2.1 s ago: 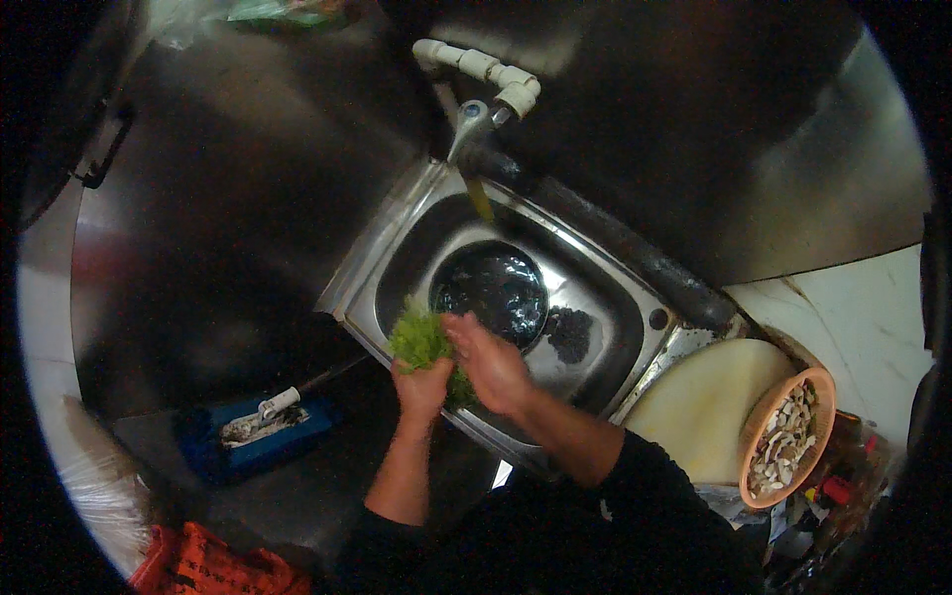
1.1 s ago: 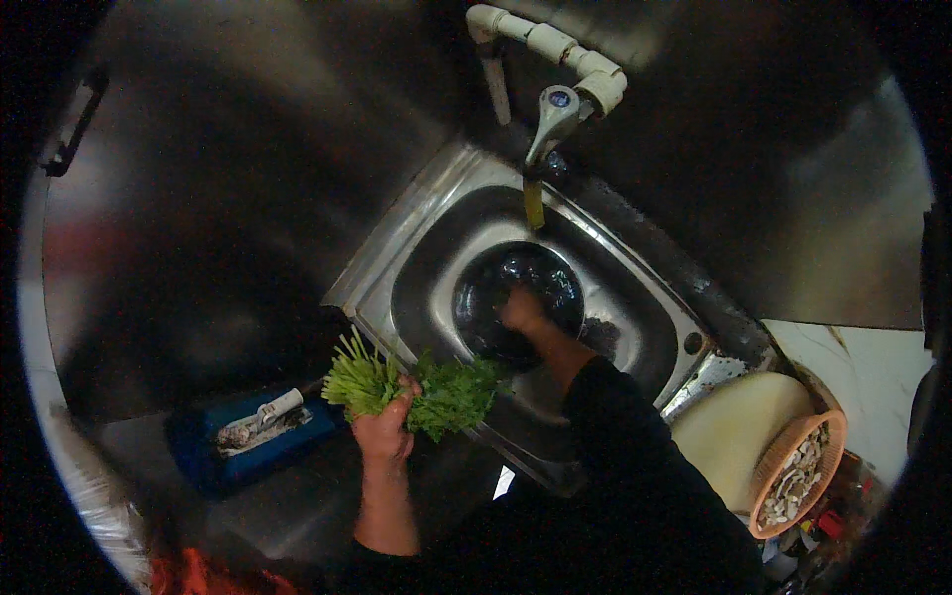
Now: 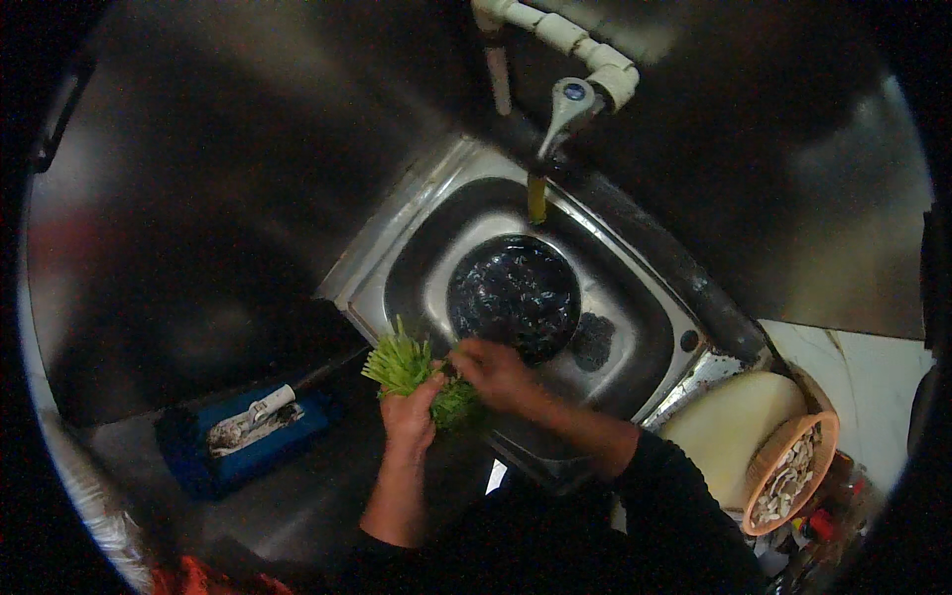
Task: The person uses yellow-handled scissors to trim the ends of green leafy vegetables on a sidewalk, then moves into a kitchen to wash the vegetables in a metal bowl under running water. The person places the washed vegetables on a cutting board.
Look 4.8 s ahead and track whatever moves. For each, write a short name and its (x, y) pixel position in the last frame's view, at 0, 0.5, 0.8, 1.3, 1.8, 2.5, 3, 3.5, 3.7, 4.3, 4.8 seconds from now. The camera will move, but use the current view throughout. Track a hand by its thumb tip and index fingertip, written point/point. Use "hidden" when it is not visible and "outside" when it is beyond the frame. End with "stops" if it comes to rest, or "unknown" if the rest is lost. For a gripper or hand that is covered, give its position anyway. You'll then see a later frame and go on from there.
bunch of green leafy vegetables: (427, 384) (434, 380) (441, 382) (437, 401) (439, 397) (438, 381) (466, 383) (491, 405) (500, 419) (533, 391) (528, 373)
left hand: (438, 377)/(421, 354) (439, 380)/(427, 358) (441, 386)/(434, 366) (438, 391)/(426, 367) (437, 395)/(424, 368) (446, 371)/(427, 348) (476, 387)/(458, 351) (488, 400)/(481, 367) (489, 414)/(483, 379) (545, 373)/(537, 340) (531, 360)/(512, 330)
right hand: (460, 357)/(460, 353) (455, 399)/(443, 368) (464, 407)/(455, 378) (504, 367)/(498, 341) (504, 332)/(508, 328) (465, 341)/(456, 330) (484, 392)/(472, 366) (602, 360)/(606, 329) (613, 337)/(601, 334) (527, 436)/(526, 352) (526, 413)/(548, 348)

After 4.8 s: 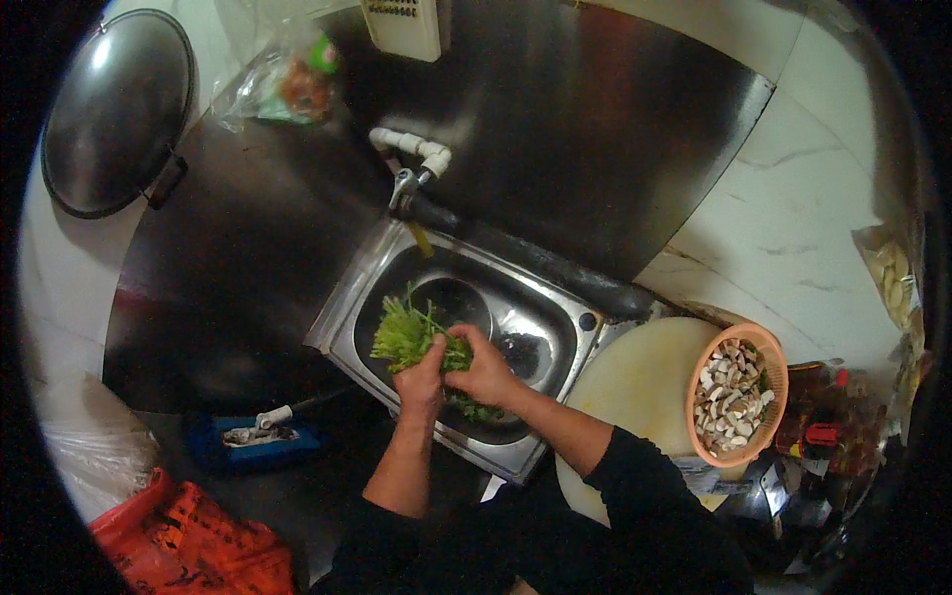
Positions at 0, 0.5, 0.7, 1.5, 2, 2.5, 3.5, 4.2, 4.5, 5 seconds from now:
bunch of green leafy vegetables: (439, 350) (430, 343) (418, 309) (398, 255) (464, 360) (452, 332) (456, 331) (486, 339) (546, 374) (470, 369)
left hand: (437, 338)/(423, 323) (437, 334)/(432, 325) (434, 301)/(418, 282) (415, 265)/(405, 250) (466, 323)/(455, 305) (449, 305)/(441, 297) (465, 331)/(457, 312) (492, 338)/(487, 309) (544, 371)/(545, 332) (475, 355)/(457, 325)
right hand: (444, 378)/(451, 332) (441, 373)/(446, 333) (428, 345)/(422, 308) (431, 300)/(427, 273) (456, 359)/(463, 338) (453, 343)/(455, 319) (467, 377)/(475, 336) (706, 461)/(701, 460) (711, 457)/(705, 457) (733, 467)/(736, 435)

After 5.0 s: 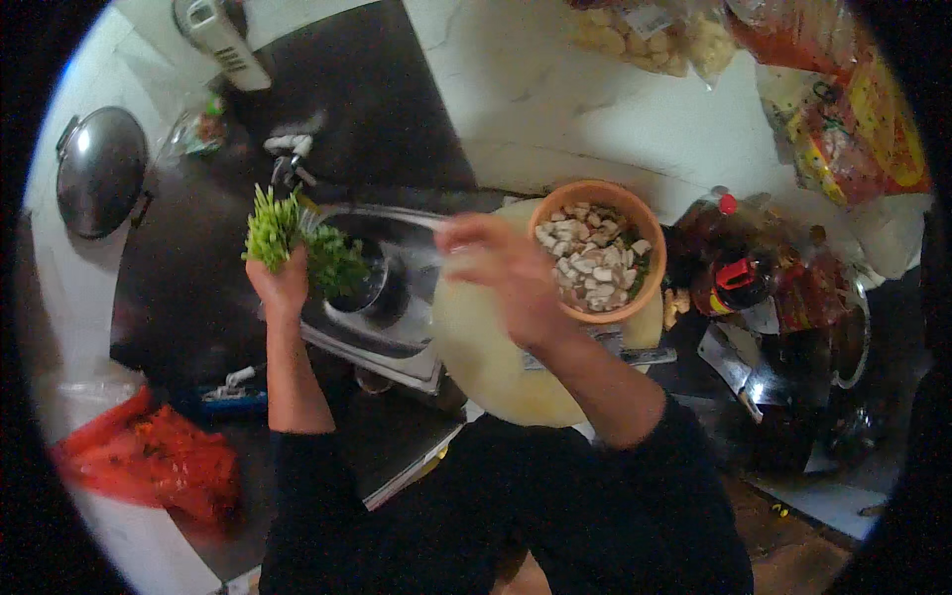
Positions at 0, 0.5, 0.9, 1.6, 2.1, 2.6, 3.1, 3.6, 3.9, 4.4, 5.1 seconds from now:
bunch of green leafy vegetables: (300, 250) (300, 258) (312, 233) (294, 236) (326, 243) (348, 239) (341, 243) (326, 223) (337, 246) (515, 298) (514, 299)
orange colander of sliced mushrooms: (595, 251) (595, 251) (595, 251) (593, 251) (638, 323) (753, 399) (772, 388) stops
left hand: (300, 239)/(285, 223) (295, 244)/(280, 230) (304, 209)/(286, 194) (279, 228)/(268, 217) (315, 223)/(301, 212) (344, 221)/(331, 210) (334, 221)/(320, 209) (316, 209)/(302, 202) (334, 227)/(318, 211) (537, 300)/(543, 265) (383, 269)/(382, 265)
right hand: (488, 267)/(484, 238) (626, 332)/(621, 334) (633, 319)/(628, 317) (614, 297)/(608, 297) (654, 385)/(651, 380) (723, 450)/(723, 448) (747, 423)/(744, 415) (759, 420)/(742, 412) (758, 420)/(735, 415) (659, 400)/(668, 379) (620, 421)/(626, 405)

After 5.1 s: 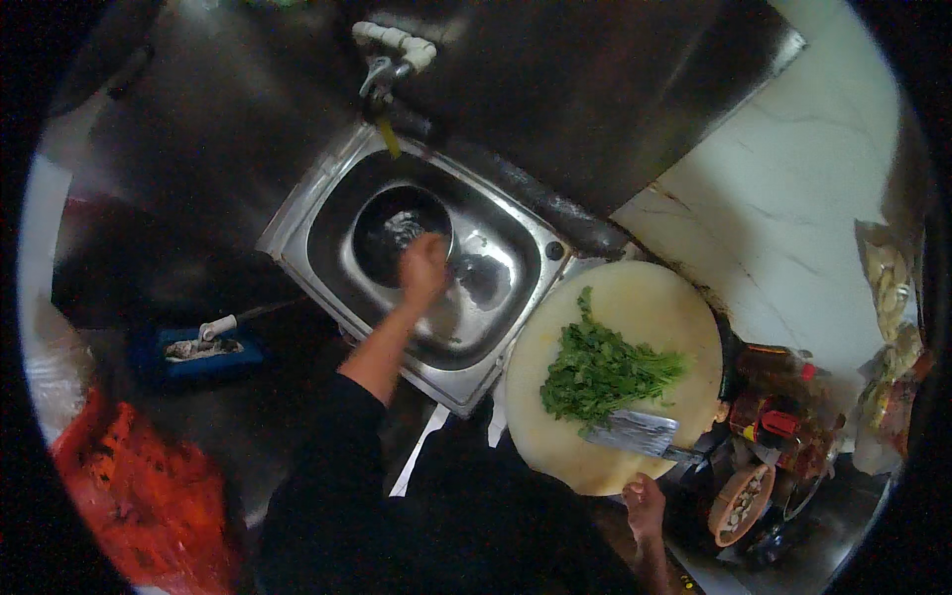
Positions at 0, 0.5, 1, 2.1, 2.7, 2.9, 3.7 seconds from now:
left hand: (447, 252)/(445, 245) (432, 240)/(434, 237) (482, 246)/(475, 242) (412, 246)/(413, 242) (441, 340)/(443, 337) (439, 353)/(446, 347) (451, 351)/(448, 350)

